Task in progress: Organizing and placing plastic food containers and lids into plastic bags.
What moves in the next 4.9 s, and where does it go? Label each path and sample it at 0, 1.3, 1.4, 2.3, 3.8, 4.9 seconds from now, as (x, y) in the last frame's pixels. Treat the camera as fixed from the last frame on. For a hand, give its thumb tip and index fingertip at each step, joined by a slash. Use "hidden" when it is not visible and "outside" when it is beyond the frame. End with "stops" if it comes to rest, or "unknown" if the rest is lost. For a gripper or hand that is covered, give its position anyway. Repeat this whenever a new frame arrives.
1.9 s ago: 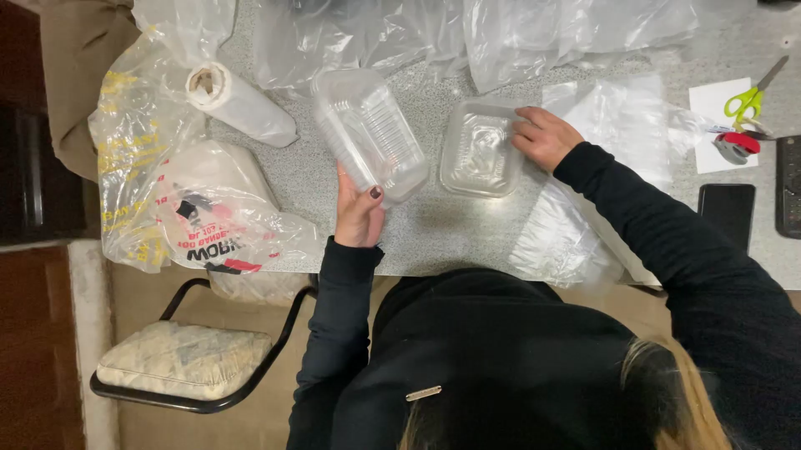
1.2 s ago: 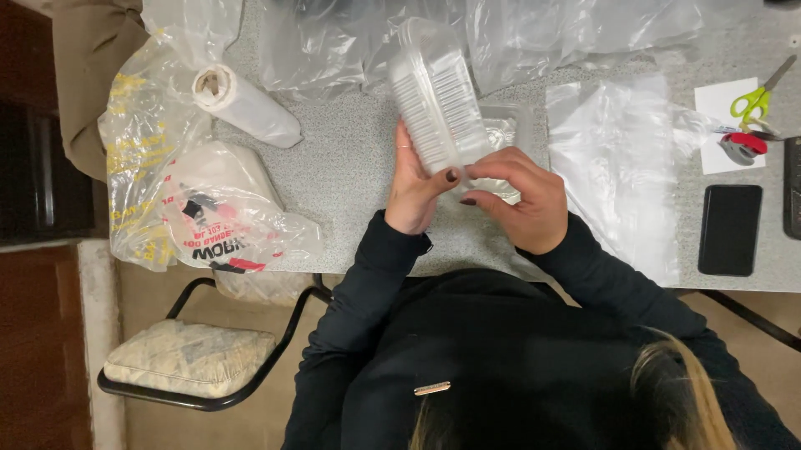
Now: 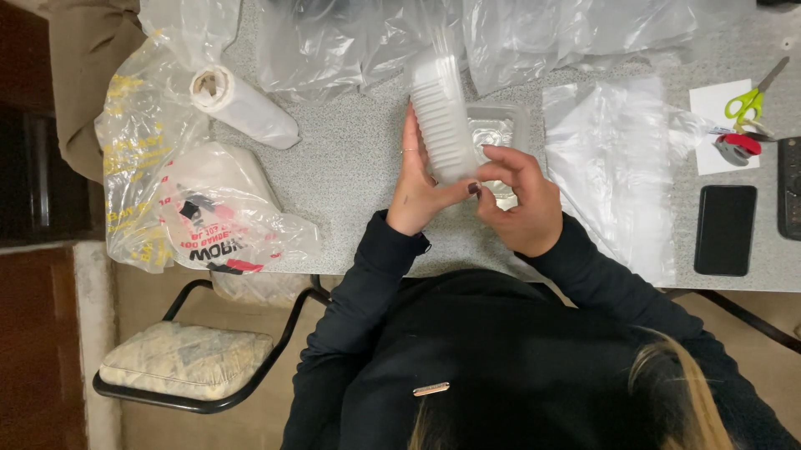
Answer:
small stack of clear plastic containers: (444, 112) (449, 121) (447, 120) (433, 130) (370, 138) (427, 111)
clear plastic container: hidden hidden hidden (473, 122) (483, 145) (498, 139)
left hand: (471, 186)/(413, 100) (474, 188)/(409, 107) (473, 187)/(414, 111) (467, 189)/(400, 113) (351, 190)/(356, 132) (439, 162)/(415, 113)
right hand: (481, 194)/(493, 147) (491, 178)/(502, 159) (489, 179)/(500, 157) (515, 180)/(526, 155) (483, 174)/(466, 146) (472, 199)/(474, 170)

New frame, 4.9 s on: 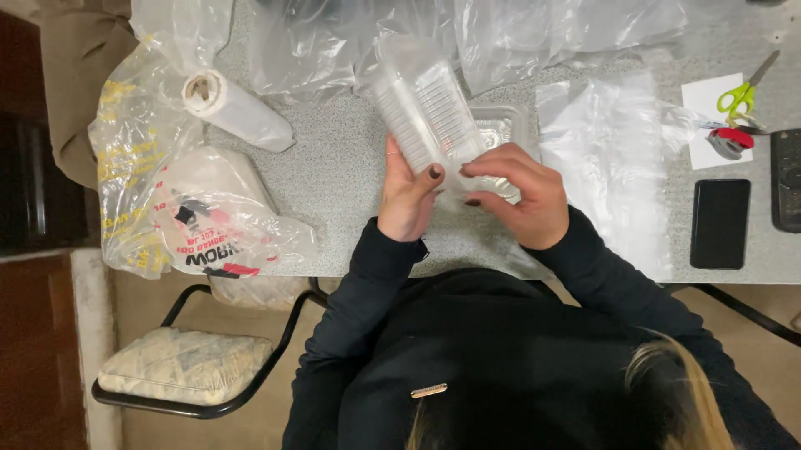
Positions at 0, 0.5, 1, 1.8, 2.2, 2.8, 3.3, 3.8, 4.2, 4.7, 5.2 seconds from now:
small stack of clear plastic containers: (422, 112) (431, 109) (427, 111) (428, 117) (428, 124) (362, 137) (384, 139) (425, 112) stops
clear plastic container: hidden hidden hidden hidden (490, 114) (487, 151) (482, 152) (489, 142) stops
left hand: (435, 164)/(410, 114) (453, 176)/(401, 112) (469, 186)/(406, 111) (473, 183)/(397, 106) (468, 195)/(404, 110) (366, 191)/(350, 136) (385, 195)/(372, 137) (440, 180)/(415, 123) (453, 185)/(422, 120) (461, 185)/(416, 110) (462, 184)/(405, 110)
right hand: (468, 199)/(470, 170) (468, 206)/(467, 178) (473, 194)/(468, 183) (480, 188)/(479, 169) (484, 173)/(482, 149) (537, 147)/(523, 147) (521, 149)/(511, 145) (449, 212)/(452, 181) (461, 211)/(461, 186) (468, 202)/(460, 186) (476, 197)/(462, 187)

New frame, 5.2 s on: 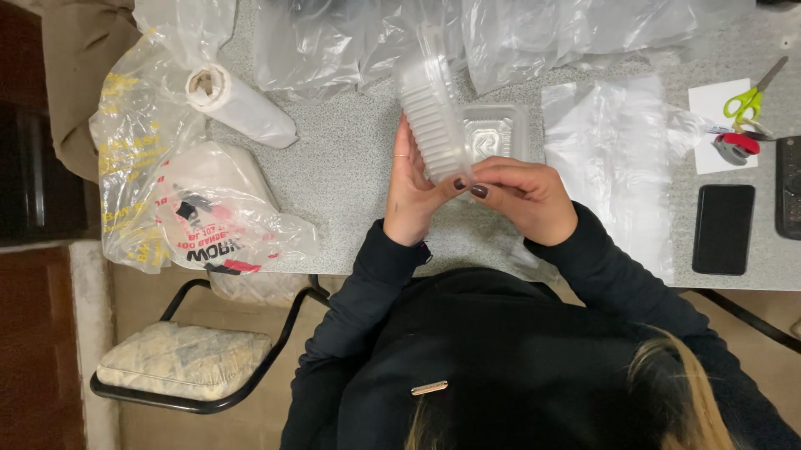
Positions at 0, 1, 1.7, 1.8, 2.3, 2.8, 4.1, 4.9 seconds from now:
small stack of clear plastic containers: (433, 109) (426, 117) (437, 129) (437, 129) (353, 120) (366, 129) (424, 106) (436, 112)
clear plastic container: hidden hidden (451, 122) (458, 120) (494, 143) (488, 149) (495, 140) (495, 140)
left hand: (467, 181)/(410, 106) (472, 186)/(395, 112) (471, 199)/(402, 111) (474, 201)/(404, 113) (376, 185)/(338, 126) (384, 194)/(350, 134) (445, 177)/(413, 112) (474, 179)/(405, 104)
right hand: (480, 194)/(467, 184) (482, 184)/(479, 167) (481, 181)/(474, 166) (488, 174)/(479, 161) (551, 131)/(542, 133) (536, 140)/(516, 134) (468, 196)/(467, 166) (488, 183)/(489, 158)

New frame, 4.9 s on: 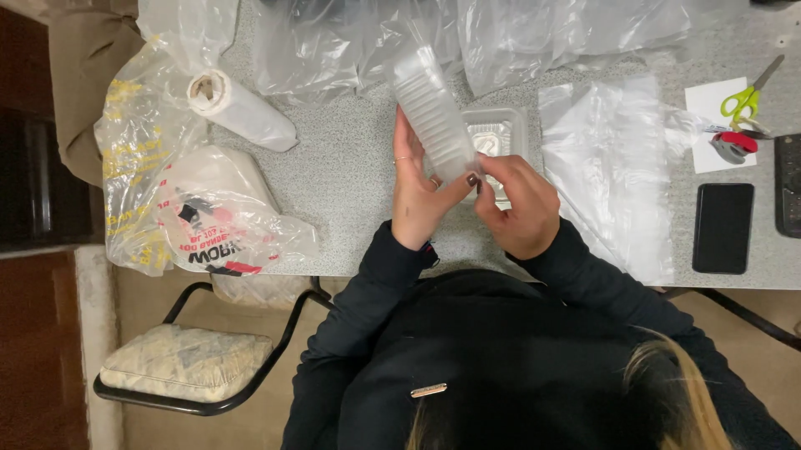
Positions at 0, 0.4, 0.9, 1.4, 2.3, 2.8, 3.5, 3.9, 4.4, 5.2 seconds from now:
small stack of clear plastic containers: (433, 112) (427, 117) (425, 119) (422, 116) (406, 123) (349, 144) (452, 160) (485, 170) (482, 153) (475, 163)
clear plastic container: hidden hidden hidden (437, 111) (485, 120) (486, 148) (482, 142) (482, 142) hidden hidden
left hand: (472, 179)/(402, 105) (472, 177)/(393, 109) (472, 180)/(404, 116) (450, 157)/(384, 108) (427, 180)/(380, 120) (306, 183)/(346, 141) (379, 164)/(428, 142) (416, 159)/(474, 170) (447, 174)/(431, 147) (442, 172)/(440, 161)
right hand: (485, 182)/(486, 157) (482, 178)/(483, 158) (487, 185)/(481, 169) (486, 171)/(487, 158) (522, 149)/(513, 133) (536, 133)/(526, 134) (504, 122)/(517, 79) (517, 155)/(524, 149) (513, 153)/(525, 151) (509, 159)/(511, 162)

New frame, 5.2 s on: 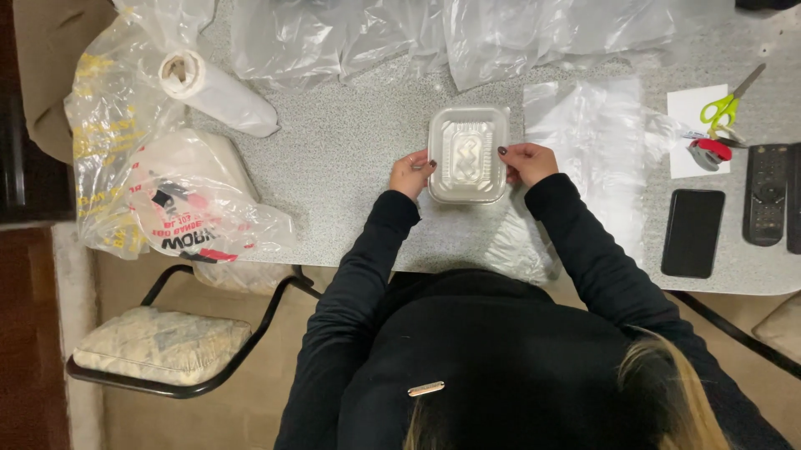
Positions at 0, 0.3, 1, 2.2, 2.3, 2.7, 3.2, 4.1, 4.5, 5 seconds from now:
small stack of clear plastic containers: (468, 154) (470, 155) (407, 173) stops
red and black printed plastic bag of containers: (200, 198) (200, 198) (89, 245) (164, 248) (184, 240) (208, 245) (195, 246) (235, 232) (284, 225) (284, 235)
thick stack of translucent plastic containers: hidden hidden hidden hidden hidden (278, 215) (297, 207) (327, 195) (314, 208) (297, 195)
left hand: (435, 163)/(433, 151) (435, 160)/(431, 148) (211, 252)/(172, 225) (192, 237)/(178, 226) (213, 233)/(219, 221) (219, 226)/(234, 205) (238, 218)/(228, 196) (278, 194)/(249, 173) (255, 206)/(241, 184) (267, 204)/(251, 175)
right hand: (502, 151)/(504, 154) (505, 152)/(509, 157) (399, 199)/(397, 191) (276, 202)/(269, 196) (265, 202)/(257, 193) (264, 198)/(253, 186) (297, 176)/(283, 173) (329, 162)/(321, 154) (318, 178)/(309, 168) (317, 159)/(306, 134)

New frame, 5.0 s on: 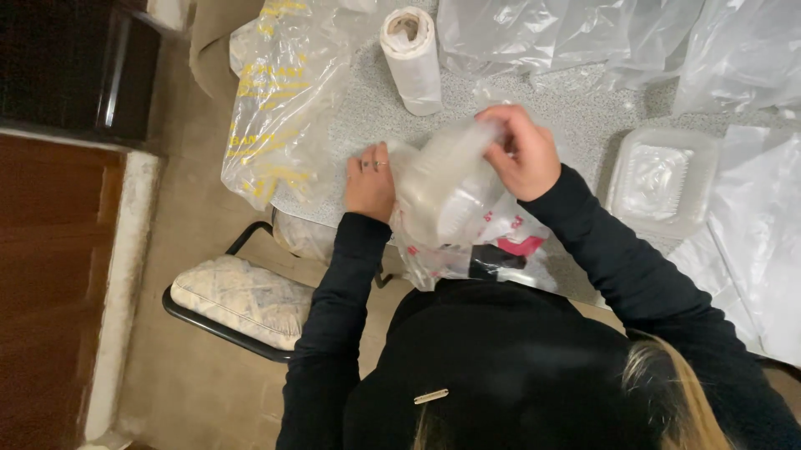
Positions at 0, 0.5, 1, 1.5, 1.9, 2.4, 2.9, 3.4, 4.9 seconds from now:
red and black printed plastic bag of containers: (457, 219) (321, 184) (335, 125) (516, 109) stops
thick stack of translucent plastic containers: (451, 179) (662, 121) (648, 161) (644, 197) (673, 207) (693, 198) (708, 198) (690, 196) (627, 179)
left hand: (383, 178)/(381, 144) (333, 209)/(336, 198) (362, 190)/(360, 194) (537, 207)/(527, 150) (622, 247)/(632, 149) (624, 264)/(627, 164) (637, 267)/(642, 167) (628, 261)/(636, 164) (586, 185)/(563, 145)
right hand: (485, 147)/(485, 119) (691, 129)/(700, 112) (682, 181)/(684, 175) (708, 185)/(728, 160) (731, 176)/(763, 157) (773, 189)/outside (799, 187)/outside (758, 188)/outside (684, 177)/(699, 180)

